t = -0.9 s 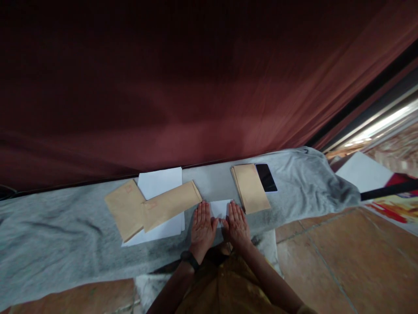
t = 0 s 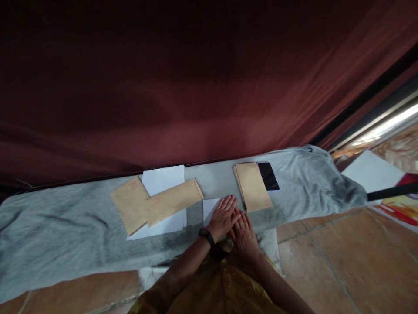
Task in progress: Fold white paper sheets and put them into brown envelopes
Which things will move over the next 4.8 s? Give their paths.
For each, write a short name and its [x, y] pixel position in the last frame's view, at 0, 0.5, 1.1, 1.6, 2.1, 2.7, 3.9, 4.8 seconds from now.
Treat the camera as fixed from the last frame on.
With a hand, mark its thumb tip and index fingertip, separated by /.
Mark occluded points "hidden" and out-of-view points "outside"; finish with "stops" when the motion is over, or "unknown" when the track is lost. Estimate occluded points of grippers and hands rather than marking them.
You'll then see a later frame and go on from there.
left hand: [239, 216]/[238, 201] [229, 215]/[224, 198] [215, 217]/[213, 202] [216, 217]/[212, 202] [223, 215]/[219, 202] [224, 219]/[218, 203] [223, 218]/[219, 202] [217, 219]/[216, 202]
right hand: [231, 231]/[228, 216] [230, 230]/[231, 214] [220, 221]/[221, 206] [225, 219]/[230, 203] [229, 230]/[230, 214] [231, 226]/[230, 210] [226, 227]/[226, 211] [221, 217]/[222, 202]

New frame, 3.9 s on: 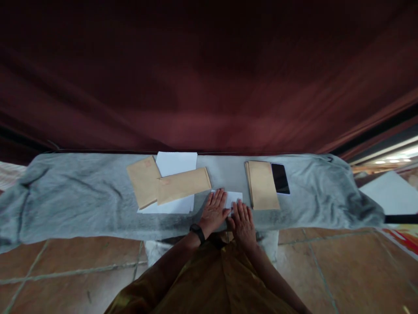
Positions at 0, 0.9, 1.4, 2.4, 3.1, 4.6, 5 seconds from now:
folded white paper sheet: [227, 204] [226, 204] [224, 202] [232, 194] [225, 206] stops
left hand: [228, 211]/[226, 195] [222, 210]/[224, 194] [219, 208]/[214, 193] [225, 199]/[227, 199] [213, 220]/[224, 214] [244, 213]/[243, 200] [231, 209]/[230, 194]
right hand: [230, 219]/[233, 204] [227, 209]/[229, 195] [228, 206]/[238, 193] [243, 199]/[236, 193] [240, 220]/[233, 209] [233, 232]/[233, 216] [234, 229]/[235, 213]

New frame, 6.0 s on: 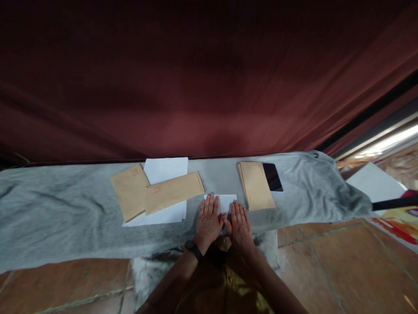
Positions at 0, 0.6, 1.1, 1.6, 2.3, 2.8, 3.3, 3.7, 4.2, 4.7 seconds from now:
left hand: [222, 215]/[217, 199] [212, 219]/[208, 203] [238, 216]/[237, 201] [217, 224]/[216, 208] [210, 214]/[214, 214] [204, 209]/[204, 197] [204, 209]/[210, 203] [240, 214]/[237, 199] [223, 218]/[218, 201] [222, 215]/[219, 200]
right hand: [226, 221]/[232, 205] [229, 230]/[231, 214] [229, 233]/[228, 215] [231, 228]/[232, 213] [240, 219]/[233, 213] [238, 201]/[235, 199] [228, 218]/[228, 204] [232, 224]/[230, 207] [230, 219]/[230, 204] [227, 213]/[230, 198]

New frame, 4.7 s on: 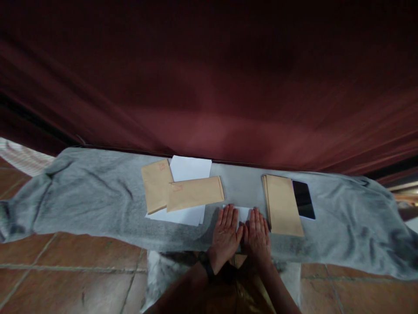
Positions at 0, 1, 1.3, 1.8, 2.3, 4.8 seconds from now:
brown envelope: [195, 193] [196, 192] [195, 191] [198, 191] [200, 200] [210, 225]
left hand: [241, 228]/[240, 211] [209, 206]/[208, 179] [208, 207]/[209, 179] [209, 207]/[213, 177] [213, 211]/[220, 185] [204, 232]/[221, 214]
right hand: [246, 227]/[252, 212] [244, 225]/[253, 212] [244, 225]/[253, 212] [235, 209]/[236, 197] [235, 198]/[231, 194] unknown

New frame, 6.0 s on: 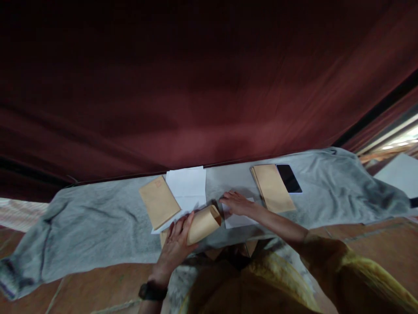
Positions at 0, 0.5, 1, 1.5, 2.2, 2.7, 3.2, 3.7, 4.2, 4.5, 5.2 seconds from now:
folded white paper sheet: [240, 213] [237, 192] [242, 204] [245, 192] [239, 215] [241, 211] [242, 210] [243, 210] [248, 208] hidden hidden
brown envelope: [192, 229] [190, 226] [197, 227] [198, 227] [200, 227] [212, 222] [215, 220] [217, 219] [220, 213] [223, 202] [227, 200]
left hand: [192, 242]/[193, 214] [192, 239]/[190, 212] [198, 243]/[198, 212] [201, 244]/[198, 213] [206, 243]/[201, 213] [216, 238]/[211, 209] [217, 235]/[214, 208] [220, 233]/[216, 206] [218, 227]/[220, 202] [213, 221]/[196, 210] [239, 221]/[233, 219]
right hand: [231, 209]/[220, 206] [238, 185]/[239, 184] [257, 198]/[255, 199] [252, 198]/[254, 196] [250, 217]/[248, 221] [240, 216]/[238, 225] [242, 215]/[238, 221] [243, 216]/[240, 216] [245, 215]/[242, 210] [248, 210]/[245, 209] [249, 213]/[246, 209]

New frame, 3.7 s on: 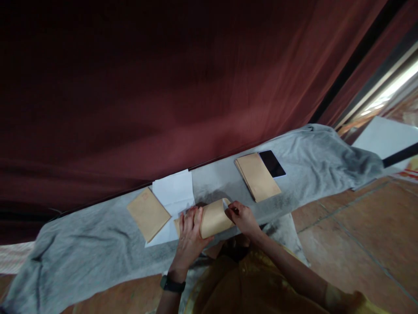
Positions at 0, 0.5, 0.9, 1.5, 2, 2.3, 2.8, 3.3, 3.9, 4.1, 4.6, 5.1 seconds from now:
brown envelope: [204, 220] [206, 214] [209, 201] [212, 199] [213, 198] [216, 196] [217, 193] [216, 192] [217, 194] stops
left hand: [210, 233]/[201, 208] [208, 227]/[204, 203] [200, 223]/[182, 216] [225, 217]/[221, 216] [225, 216]/[221, 213] [227, 217]/[220, 208] [216, 215]/[209, 201] [227, 197]/[226, 185] [229, 185]/[226, 173] [230, 193]/[229, 180] [229, 207]/[233, 195] [227, 223]/[232, 214]
right hand: [229, 211]/[227, 212] [232, 209]/[229, 206] [234, 204]/[232, 204] [234, 207]/[232, 204] [235, 205]/[233, 205] [235, 204]/[234, 204] [235, 209]/[233, 204] [232, 214]/[226, 207] [232, 215]/[225, 207] [232, 215]/[225, 208] [234, 218]/[227, 215] [224, 203]/[217, 196]

